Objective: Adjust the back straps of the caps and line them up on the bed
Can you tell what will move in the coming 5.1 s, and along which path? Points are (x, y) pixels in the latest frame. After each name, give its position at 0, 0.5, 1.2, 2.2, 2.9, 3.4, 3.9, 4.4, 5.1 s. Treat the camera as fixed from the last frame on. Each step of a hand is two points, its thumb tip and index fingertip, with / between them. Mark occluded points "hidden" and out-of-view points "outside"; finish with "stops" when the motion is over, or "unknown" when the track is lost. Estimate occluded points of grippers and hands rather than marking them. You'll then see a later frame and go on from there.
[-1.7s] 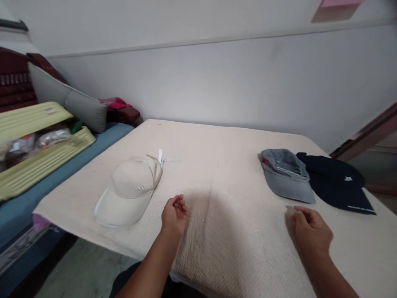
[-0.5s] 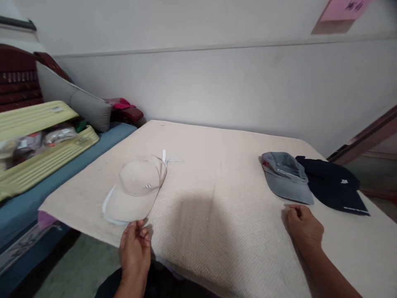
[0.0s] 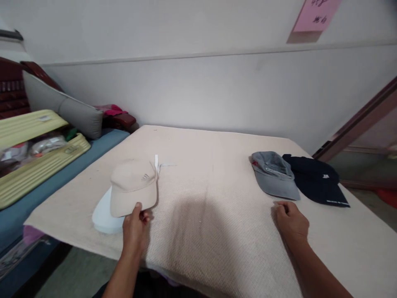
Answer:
beige baseball cap: (133, 185) (191, 173) (223, 242) (217, 247) (222, 260) (225, 262) (225, 265) stops
left hand: (143, 203)/(142, 207) (191, 215)/(193, 215) (196, 210)/(202, 212) (202, 210)/(203, 205) (215, 209)/(213, 211) (221, 212)/(226, 209) (220, 210)/(224, 210) (219, 214)/(219, 212) (221, 215)/(220, 216)
right hand: (279, 206)/(277, 204) (256, 209)/(254, 211) (267, 221)/(254, 209) (246, 215)/(241, 213) (254, 200)/(246, 202) (237, 215)/(235, 220) (238, 219)/(237, 226) (239, 217)/(236, 228) (240, 219)/(241, 223)

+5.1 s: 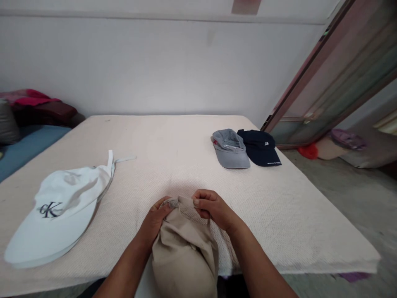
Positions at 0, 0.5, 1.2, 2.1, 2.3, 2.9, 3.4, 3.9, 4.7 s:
left hand: (176, 203)/(177, 203) (176, 203)/(176, 203) (176, 203)/(176, 205) (178, 205)/(177, 207) (178, 204)/(178, 208) (180, 205)/(178, 210) (180, 207)/(180, 209) (183, 214)/(184, 209) (181, 210)/(184, 208)
right hand: (194, 202)/(196, 205) (192, 201)/(194, 207) (191, 205)/(196, 211) (188, 206)/(193, 211) (189, 205)/(194, 211) (188, 208)/(195, 213) (188, 206)/(193, 212) stops

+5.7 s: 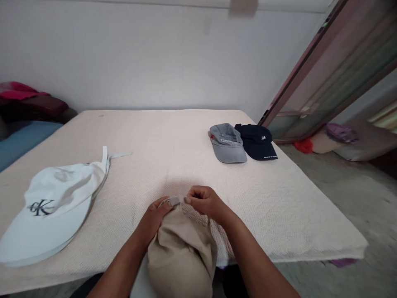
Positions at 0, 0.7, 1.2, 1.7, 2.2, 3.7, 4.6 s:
left hand: (175, 201)/(175, 205) (177, 203)/(177, 205) (177, 208)/(178, 206) (180, 214)/(179, 206) (175, 208)/(176, 204) (179, 213)/(177, 210) (181, 214)/(177, 212)
right hand: (185, 198)/(191, 204) (184, 203)/(189, 206) (186, 202)/(182, 198) (183, 207)/(179, 202) (187, 200)/(183, 202) (183, 207)/(179, 202) (179, 208)/(177, 203)

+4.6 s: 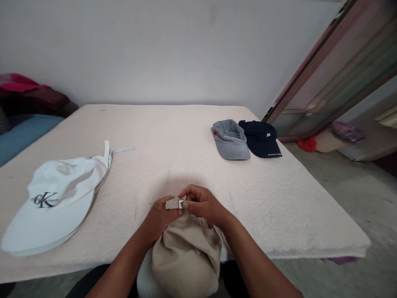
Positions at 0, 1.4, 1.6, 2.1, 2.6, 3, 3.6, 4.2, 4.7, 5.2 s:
beige baseball cap: (185, 252) (182, 252) (181, 252) (182, 253) (182, 255) (181, 255) (182, 255) (180, 244) (170, 223) (158, 199)
left hand: (185, 209)/(181, 208) (177, 210)/(182, 207) (174, 208)/(178, 203) (179, 210)/(181, 204) (181, 210)/(179, 207) (178, 204)/(176, 209) (179, 203)/(176, 209) (165, 193)/(165, 198) (139, 182)/(151, 179) (115, 181)/(125, 168)
right hand: (182, 204)/(180, 199) (186, 204)/(178, 197) (188, 201)/(180, 194) (187, 205)/(182, 198) (181, 205)/(179, 200) (179, 205)/(179, 202) (179, 205)/(177, 203) (193, 199)/(189, 192) (202, 186)/(195, 183) (200, 193)/(194, 183)

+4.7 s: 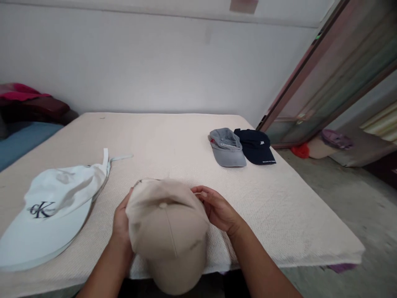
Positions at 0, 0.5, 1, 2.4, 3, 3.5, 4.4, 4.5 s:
beige baseball cap: (169, 232) (157, 207) (158, 206) (195, 144) (195, 144) (193, 142) stops
left hand: (139, 190)/(150, 187) (115, 189)/(125, 176) (129, 190)/(129, 178) (133, 197)/(131, 196) (122, 202)/(118, 202) (132, 200)/(129, 199) stops
right hand: (200, 193)/(193, 191) (199, 201)/(193, 190) (193, 198)/(189, 202) (200, 166)/(202, 163) (203, 166)/(206, 164) (201, 153)/(204, 154) (199, 157)/(201, 158) (199, 157)/(200, 159)

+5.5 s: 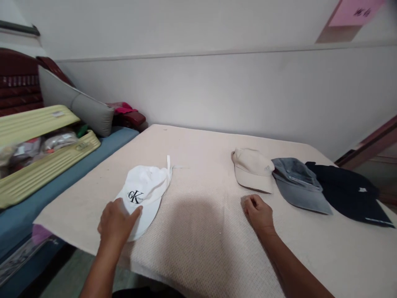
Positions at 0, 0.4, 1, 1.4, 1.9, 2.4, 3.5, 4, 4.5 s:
white cap with CK logo: (140, 196) (147, 194) (233, 210) outside outside outside outside outside outside
left hand: (139, 205)/(124, 199) (135, 200)/(114, 193) (213, 228)/(214, 213) (269, 288)/(272, 269) (274, 271)/(274, 272) (282, 290)/(283, 275) (279, 271)/(282, 279) (276, 275)/(279, 280) (278, 276)/(278, 291)
right hand: (246, 198)/(245, 202) (247, 197)/(246, 202) (269, 205)/(256, 207) (345, 281)/(322, 258) outside/(360, 296) (348, 276)/(335, 273) (296, 278)/(294, 287) (294, 274)/(299, 286) (296, 284)/(299, 295)

